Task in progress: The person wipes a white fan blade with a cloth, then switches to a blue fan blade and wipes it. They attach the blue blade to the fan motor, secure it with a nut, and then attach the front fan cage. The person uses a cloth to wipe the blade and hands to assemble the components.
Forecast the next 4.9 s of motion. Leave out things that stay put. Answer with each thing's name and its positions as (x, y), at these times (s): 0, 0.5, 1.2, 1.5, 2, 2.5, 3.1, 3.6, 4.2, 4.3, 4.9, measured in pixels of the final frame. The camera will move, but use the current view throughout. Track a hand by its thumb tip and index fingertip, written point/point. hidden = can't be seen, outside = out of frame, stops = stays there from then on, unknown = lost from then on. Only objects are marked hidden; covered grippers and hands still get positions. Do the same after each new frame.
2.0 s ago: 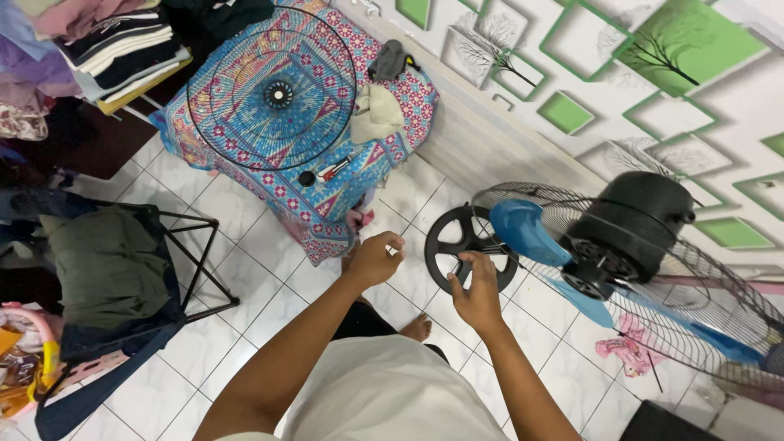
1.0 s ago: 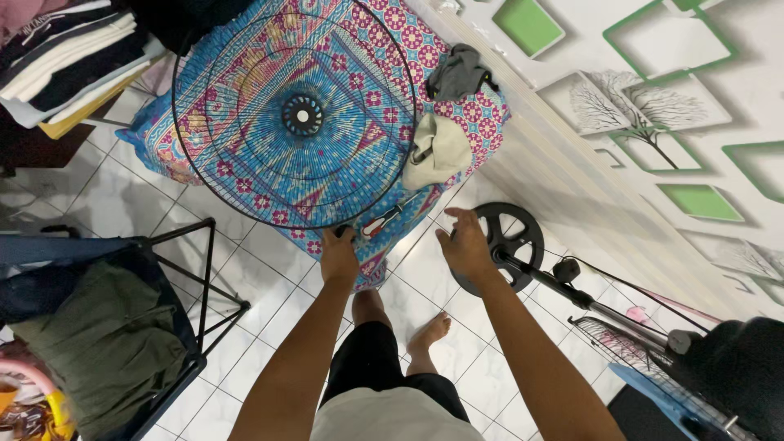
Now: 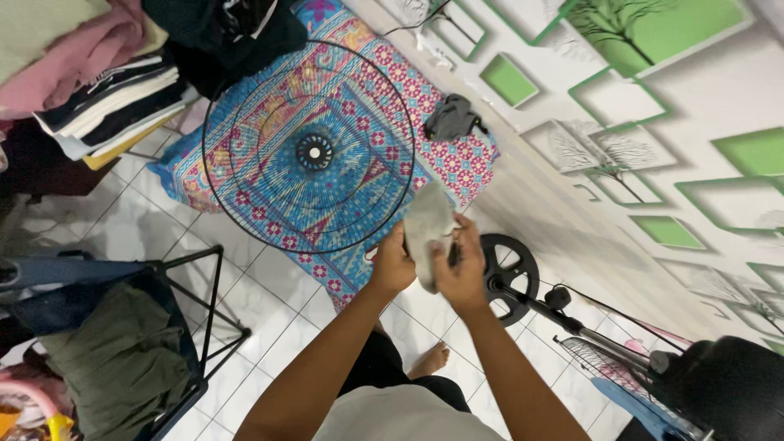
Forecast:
black round blade nut: hidden hidden (551, 347) (555, 375) (549, 419) outside (507, 397) (502, 349) (528, 393) (530, 400) (530, 377)
cream wiping cloth: (429, 230) (489, 248) (567, 300) (553, 322) (551, 347) (543, 371) (548, 373) (552, 425) outside outside outside
left hand: (426, 244)/(417, 230) (476, 274)/(480, 248) (542, 335)/(557, 308) (533, 363)/(566, 336) (528, 400)/(553, 370) (530, 426)/(556, 402) (522, 374)/(506, 352) (502, 336)/(515, 311) (526, 381)/(540, 352) (528, 385)/(541, 354) (513, 348)/(533, 331)
right hand: (439, 244)/(447, 233) (500, 242)/(496, 248) (561, 296)/(547, 282) (575, 310)/(546, 299) (561, 341)/(532, 328) (564, 365)/(531, 340) (563, 369)/(555, 327) (539, 410)/(575, 386) outside/(567, 434) outside outside

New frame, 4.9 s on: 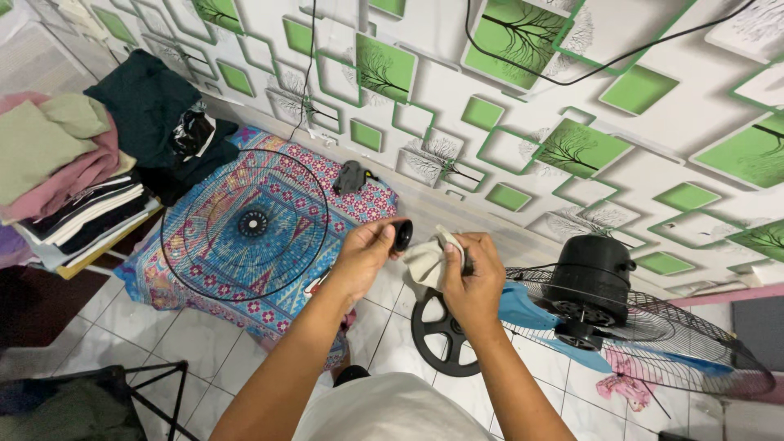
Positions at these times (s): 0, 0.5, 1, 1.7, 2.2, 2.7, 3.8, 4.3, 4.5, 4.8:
black round blade nut: (402, 235) (438, 227) (413, 234) (387, 261) (335, 245) (321, 238) (495, 344) (557, 356) (560, 357) (574, 371)
cream wiping cloth: (430, 260) (419, 270) (436, 244) (398, 263) (347, 237) (366, 210) (360, 209) stops
left hand: (391, 228)/(406, 224) (438, 238)/(442, 216) (421, 249)/(421, 215) (388, 256)/(394, 240) (340, 252)/(336, 243) (320, 239)/(321, 237) (499, 328)/(493, 314) (631, 324)/(659, 267) (629, 320)/(644, 271) (635, 312)/(648, 264)
right hand: (447, 246)/(446, 236) (412, 265)/(410, 258) (437, 236)/(439, 225) (405, 241)/(397, 256) (351, 232)/(354, 235) (373, 201)/(374, 204) (483, 356)/(491, 341) (558, 357)/(560, 354) (555, 352)/(561, 347) (569, 369)/(578, 361)

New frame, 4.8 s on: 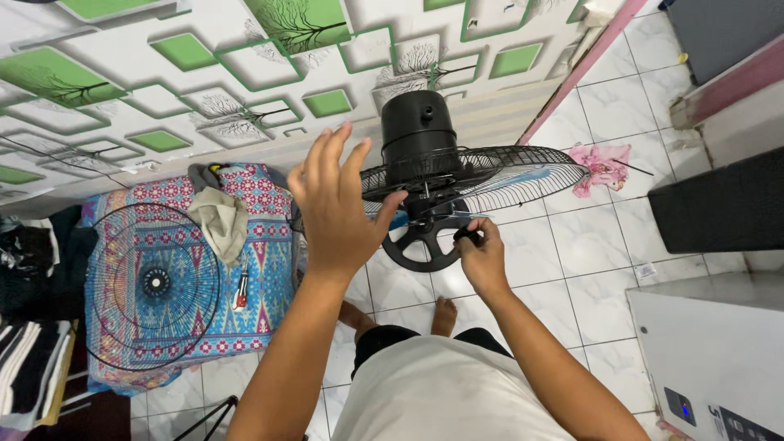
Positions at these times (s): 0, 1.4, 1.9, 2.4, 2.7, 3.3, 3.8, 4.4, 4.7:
black round blade nut: (467, 238) hidden hidden (466, 225) (465, 227) (464, 233) (460, 235) (466, 225) (465, 221)
three-blade fan propeller with black hub: (437, 211) (433, 226) (429, 223) (431, 223) (431, 222) (440, 224) (441, 225) (434, 221) (434, 220)
left hand: (406, 192)/(367, 143) (370, 198)/(377, 181) (362, 204)/(377, 180) (359, 202)/(350, 191) (422, 245)/(417, 216) (424, 231)/(423, 216) (412, 235)/(424, 221) (427, 234)/(424, 214) (426, 234)/(421, 208)
right hand: (461, 240)/(466, 226) (441, 237)/(443, 212) (441, 232)/(441, 208) (440, 233)/(441, 210) (439, 235)/(438, 213) (436, 236)/(437, 214) (434, 240)/(435, 216) (437, 238)/(439, 211) (434, 239)/(435, 206)

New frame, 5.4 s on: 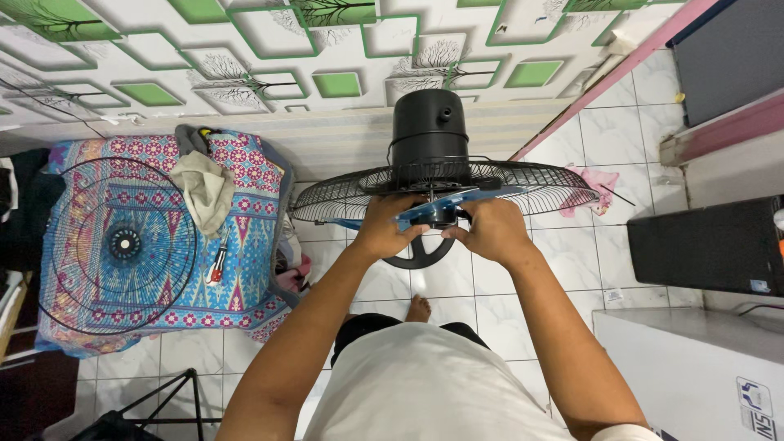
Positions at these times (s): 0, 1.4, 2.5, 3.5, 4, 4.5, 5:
black round blade nut: (464, 218) hidden hidden hidden hidden (459, 246) (454, 240)
three-blade fan propeller with black hub: (432, 214) (438, 215) (431, 219) (431, 219) (432, 217) (433, 231) (432, 230)
left hand: (428, 230)/(424, 205) (421, 230)/(428, 203) (435, 225)/(421, 204) (423, 237)/(423, 206) (427, 229)/(423, 207) (425, 245)/(424, 224) (425, 236)/(420, 198)
right hand: (444, 237)/(457, 215) (455, 227)/(462, 215) (446, 229)/(453, 219) (435, 235)/(447, 201) (433, 232)/(446, 207) (433, 242)/(439, 230) (430, 238)/(438, 220)

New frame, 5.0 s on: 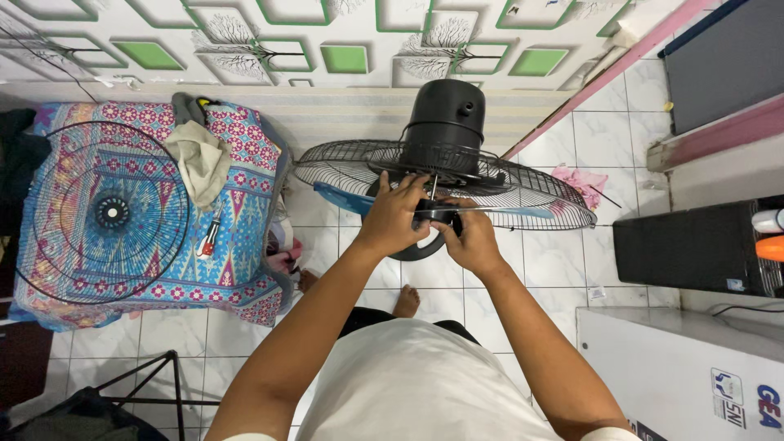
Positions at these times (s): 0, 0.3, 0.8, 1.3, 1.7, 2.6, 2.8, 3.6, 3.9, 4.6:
three-blade fan propeller with black hub: (435, 214) (438, 208) (437, 203) (416, 257) (422, 248) (429, 246) (429, 245) (434, 241) stops
left hand: (428, 221)/(425, 182) (423, 227)/(428, 192) (430, 149)/(438, 133) (421, 130)/(421, 131) (421, 176)/(417, 154) (427, 195)/(424, 190) (442, 188)/(445, 195) (448, 196)/(445, 207) (417, 219)/(431, 206) (427, 250)/(425, 213)
right hand: (433, 223)/(442, 204) (443, 218)/(453, 194) (440, 218)/(448, 210) (433, 260)/(429, 246) (435, 277)/(437, 257) (437, 270)/(442, 252) (441, 268)/(443, 250) (446, 257)/(446, 234) (447, 257)/(447, 229) (447, 250)/(445, 229)

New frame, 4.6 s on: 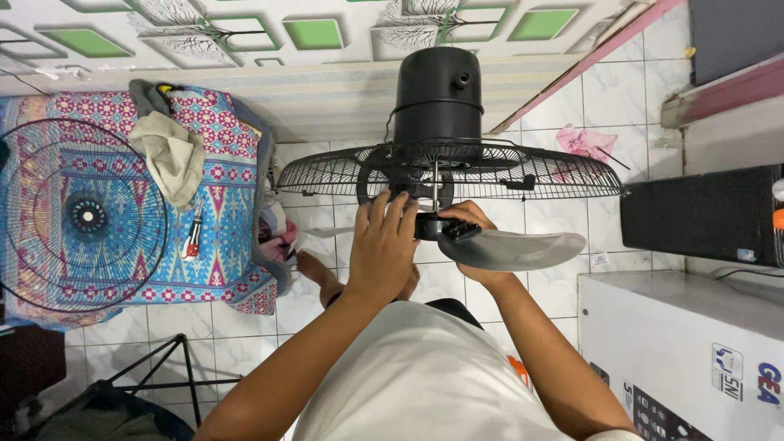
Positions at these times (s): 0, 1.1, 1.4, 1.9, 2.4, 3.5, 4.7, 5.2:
black round blade nut: hidden (462, 251) (485, 284) (487, 241) hidden hidden hidden (471, 236)
three-blade fan propeller with black hub: (431, 227) (435, 233) (438, 243) (442, 255) (432, 237) (432, 221) stops
left hand: (420, 241)/(417, 202) (428, 246)/(422, 223) (424, 262)/(418, 243) (428, 280)/(420, 257) (432, 249)/(431, 224) (431, 233)/(430, 211) stops
right hand: (443, 236)/(440, 214) (435, 247)/(440, 215) (451, 274)/(457, 264) (455, 258)/(478, 216) (431, 250)/(441, 232) (431, 232)/(439, 211) (441, 235)/(449, 213) (434, 236)/(439, 217)

